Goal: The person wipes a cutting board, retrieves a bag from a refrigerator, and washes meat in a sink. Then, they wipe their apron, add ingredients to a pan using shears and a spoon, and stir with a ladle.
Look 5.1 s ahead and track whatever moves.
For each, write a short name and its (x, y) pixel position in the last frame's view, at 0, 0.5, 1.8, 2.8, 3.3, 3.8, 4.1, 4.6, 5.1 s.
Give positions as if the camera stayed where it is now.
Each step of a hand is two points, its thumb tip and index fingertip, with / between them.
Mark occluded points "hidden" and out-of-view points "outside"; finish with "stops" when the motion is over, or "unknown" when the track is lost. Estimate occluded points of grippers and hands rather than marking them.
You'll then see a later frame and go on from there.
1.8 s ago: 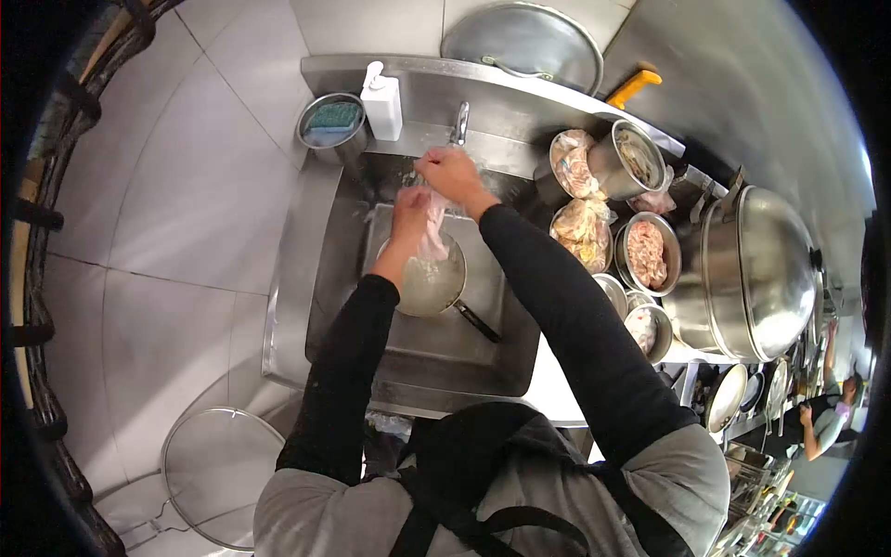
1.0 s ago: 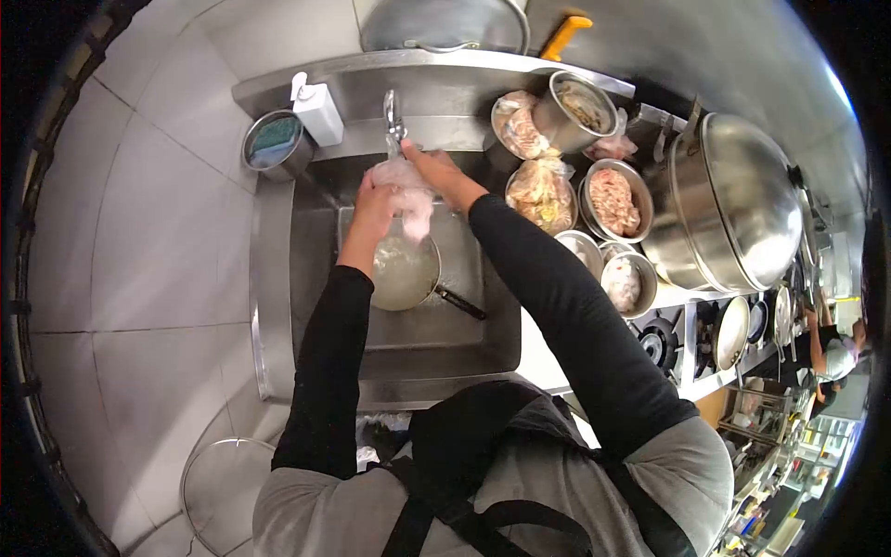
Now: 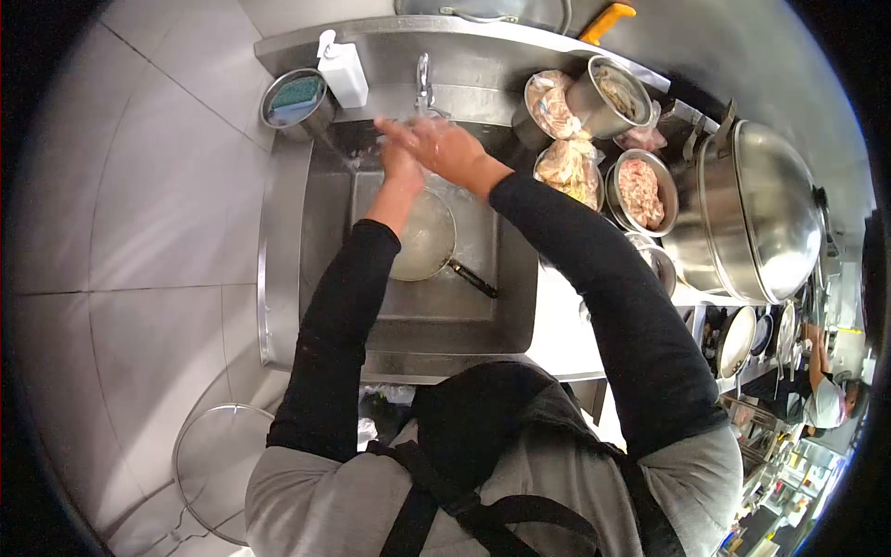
pale pink cloth: (418, 143) (442, 181) (368, 251) (539, 303) (622, 464) (611, 455) (649, 468) (685, 501) (681, 554)
left hand: (401, 118)/(419, 120) (438, 148)/(439, 141) (333, 241)/(342, 247) (467, 142)/(462, 138) (465, 138)/(461, 135) (681, 403)/(685, 381) (668, 443)/(682, 436) (693, 495)/(691, 498) (702, 468)/(703, 457)
right hand: (424, 148)/(390, 117) (424, 185)/(425, 160) (392, 126)/(391, 126) (548, 318)/(547, 294) (627, 458)/(626, 462) (623, 460)/(623, 462) (666, 468)/(658, 470) (680, 515)/(684, 510) outside/(683, 548)

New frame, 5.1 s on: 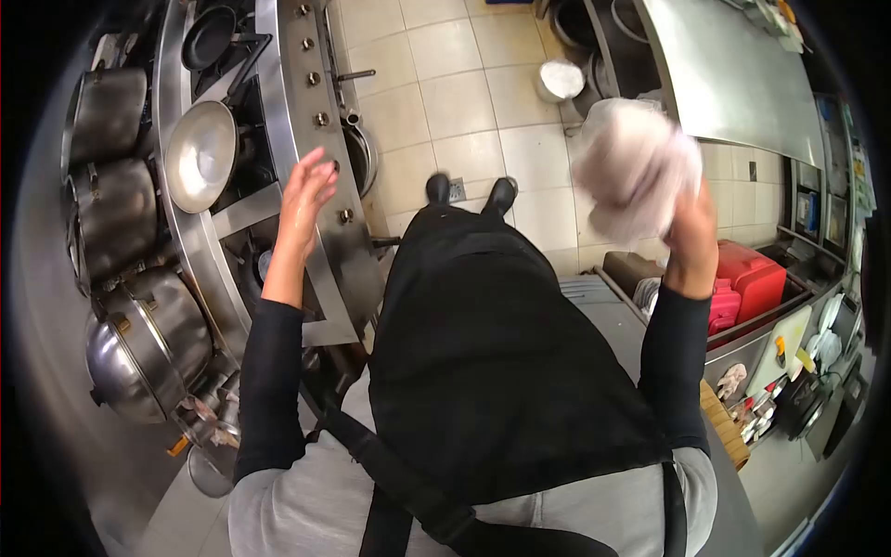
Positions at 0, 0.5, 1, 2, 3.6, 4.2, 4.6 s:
pale pink cloth: (633, 167) (539, 176) (523, 224) (585, 171) (412, 215) (515, 213) (560, 253)
left hand: (327, 171)/(323, 153) (325, 218)/(322, 205) (315, 237)/(313, 226) (313, 252)/(313, 243) (342, 308)/(341, 293) (312, 263)/(313, 250) (308, 207)/(308, 195)
right hand: (658, 192)/(615, 134) (553, 199)/(542, 178) (546, 223)/(537, 212) (586, 197)/(573, 187) (406, 220)/(406, 221) (522, 208)/(517, 193) (568, 258)/(561, 238)

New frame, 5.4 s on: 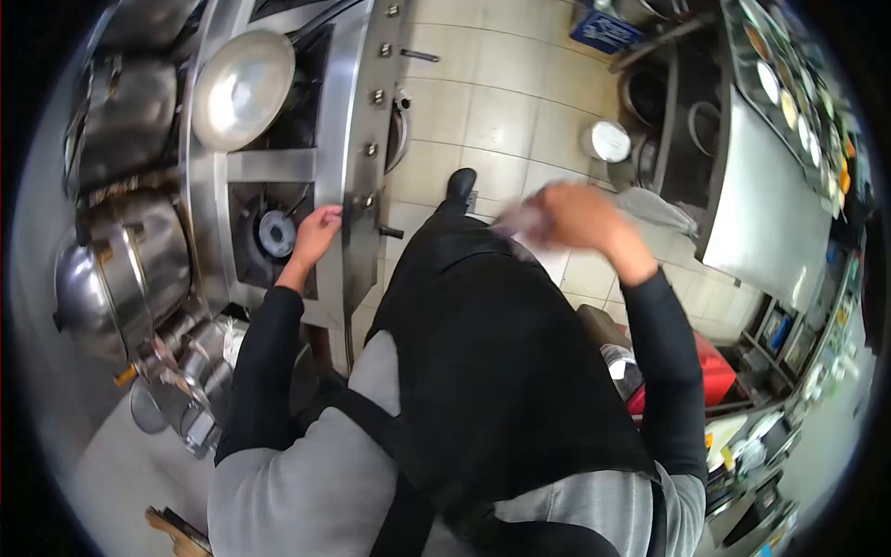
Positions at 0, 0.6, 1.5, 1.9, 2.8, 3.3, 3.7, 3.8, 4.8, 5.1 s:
pale pink cloth: (529, 223) (580, 231) (781, 260) (753, 209) (789, 238) stops
white bowl: (704, 128) (704, 128) (704, 128) (704, 128) (704, 128) (704, 128) (700, 122) (694, 116) (778, 185) (779, 203)
clear plastic food bag: hidden hidden hidden hidden hidden (710, 110) (702, 123) (697, 115) (803, 190) (830, 203)
left hand: (336, 220)/(339, 210) (340, 208)/(337, 212) (475, 154)/(478, 144) (538, 171)/(543, 169) (314, 19)/(333, 21) (322, 28)/(349, 39) (416, 112)/(429, 122) (444, 104)/(447, 113) (803, 172)/(800, 165) (841, 188)/(836, 179)
right hand: (532, 247)/(533, 225) (559, 229)/(565, 221) (787, 231)/(789, 239) (750, 219)/(752, 203) (646, 141)/(644, 129) (670, 123)/(664, 124) (695, 136)/(690, 133) (688, 133)/(686, 129) (776, 212)/(776, 218) (780, 230)/(779, 229)

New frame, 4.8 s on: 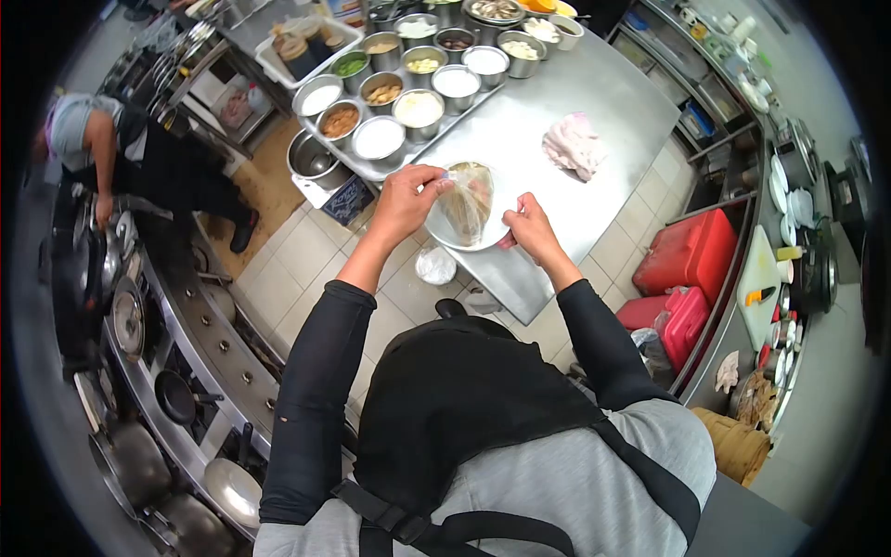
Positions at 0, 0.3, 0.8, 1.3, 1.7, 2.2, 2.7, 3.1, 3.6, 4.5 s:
white bowl: (471, 209) (501, 198) (497, 191) stops
clear plastic food bag: (466, 199) (486, 159) (226, 409) (232, 521) (234, 492) stops
black-handled kitchen shears: hidden hidden hidden hidden hidden hidden outside outside outside (164, 342)
left hand: (448, 186)/(444, 179) (465, 129)/(459, 126) (195, 404)/(200, 396) (222, 497)/(223, 494) (242, 503)/(235, 503) (231, 508)/(233, 510) (190, 444)/(176, 445) (212, 374)/(192, 370) (209, 354)/(197, 355) (139, 350)/(146, 311)
right hand: (506, 215)/(516, 212) (536, 202)/(539, 194) (453, 149)/(464, 136) (256, 411)/(252, 404) (264, 394)/(264, 388) (262, 378)/(262, 372) (237, 178)/(242, 173) outside outside (191, 316)/(181, 311)

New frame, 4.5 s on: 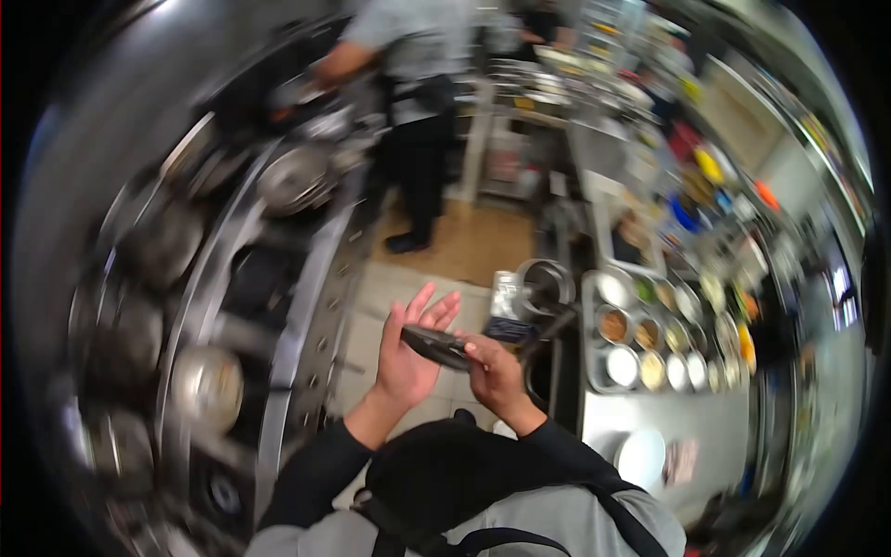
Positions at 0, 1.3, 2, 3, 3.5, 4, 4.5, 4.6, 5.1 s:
clear plastic food bag: (213, 389) (198, 381) (190, 388) (190, 392) (197, 403) (205, 397) (198, 393) (193, 389) (181, 381)
black-handled kitchen shears: (439, 347) (205, 361) (203, 382) (199, 390) (201, 391) (205, 380) (189, 361) (187, 358) (170, 346)
left hand: (404, 314)/(440, 295) (188, 381)/(186, 379) (185, 385)/(186, 381) (183, 386)/(185, 386) (174, 392)/(174, 392) (192, 398)/(190, 399) (184, 396)/(184, 397) (184, 394)/(184, 395) (181, 395)/(179, 388)
right hand: (469, 354)/(476, 348) (229, 371)/(207, 345) (211, 391)/(202, 370) (200, 401)/(193, 376) (210, 391)/(202, 372) (214, 378)/(205, 366) (201, 361)/(191, 349) (199, 359)/(190, 348) (179, 355)/(172, 340)

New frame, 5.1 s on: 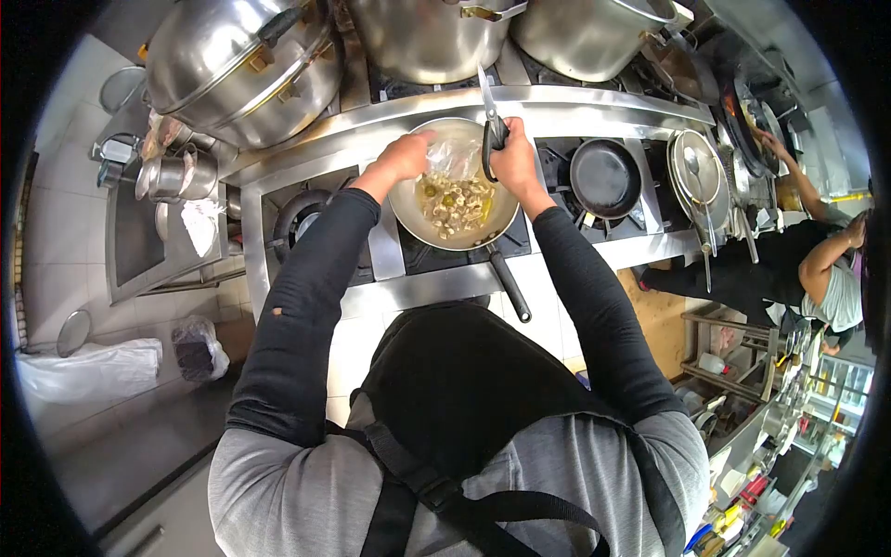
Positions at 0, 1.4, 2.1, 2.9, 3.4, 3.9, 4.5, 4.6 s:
clear plastic food bag: (452, 160) (455, 171) (384, 176) (167, 353) hidden hidden hidden hidden
black-handled kitchen shears: (491, 123) (491, 125) (556, 203) (407, 263) (511, 329) (570, 383) (546, 419) (527, 441)
left hand: (427, 160)/(431, 150) (463, 177)/(456, 153) (376, 175)/(387, 172) (176, 357)/(174, 351) (283, 251)/(285, 246) (459, 203)/(449, 198) (574, 361)/(579, 360) outside
right hand: (490, 146)/(505, 127) (471, 152)/(487, 131) (538, 209)/(543, 195) (397, 268)/(397, 253) (494, 319)/(515, 313) (556, 381)/(571, 377) (533, 418)/(543, 424) (515, 437)/(524, 443)

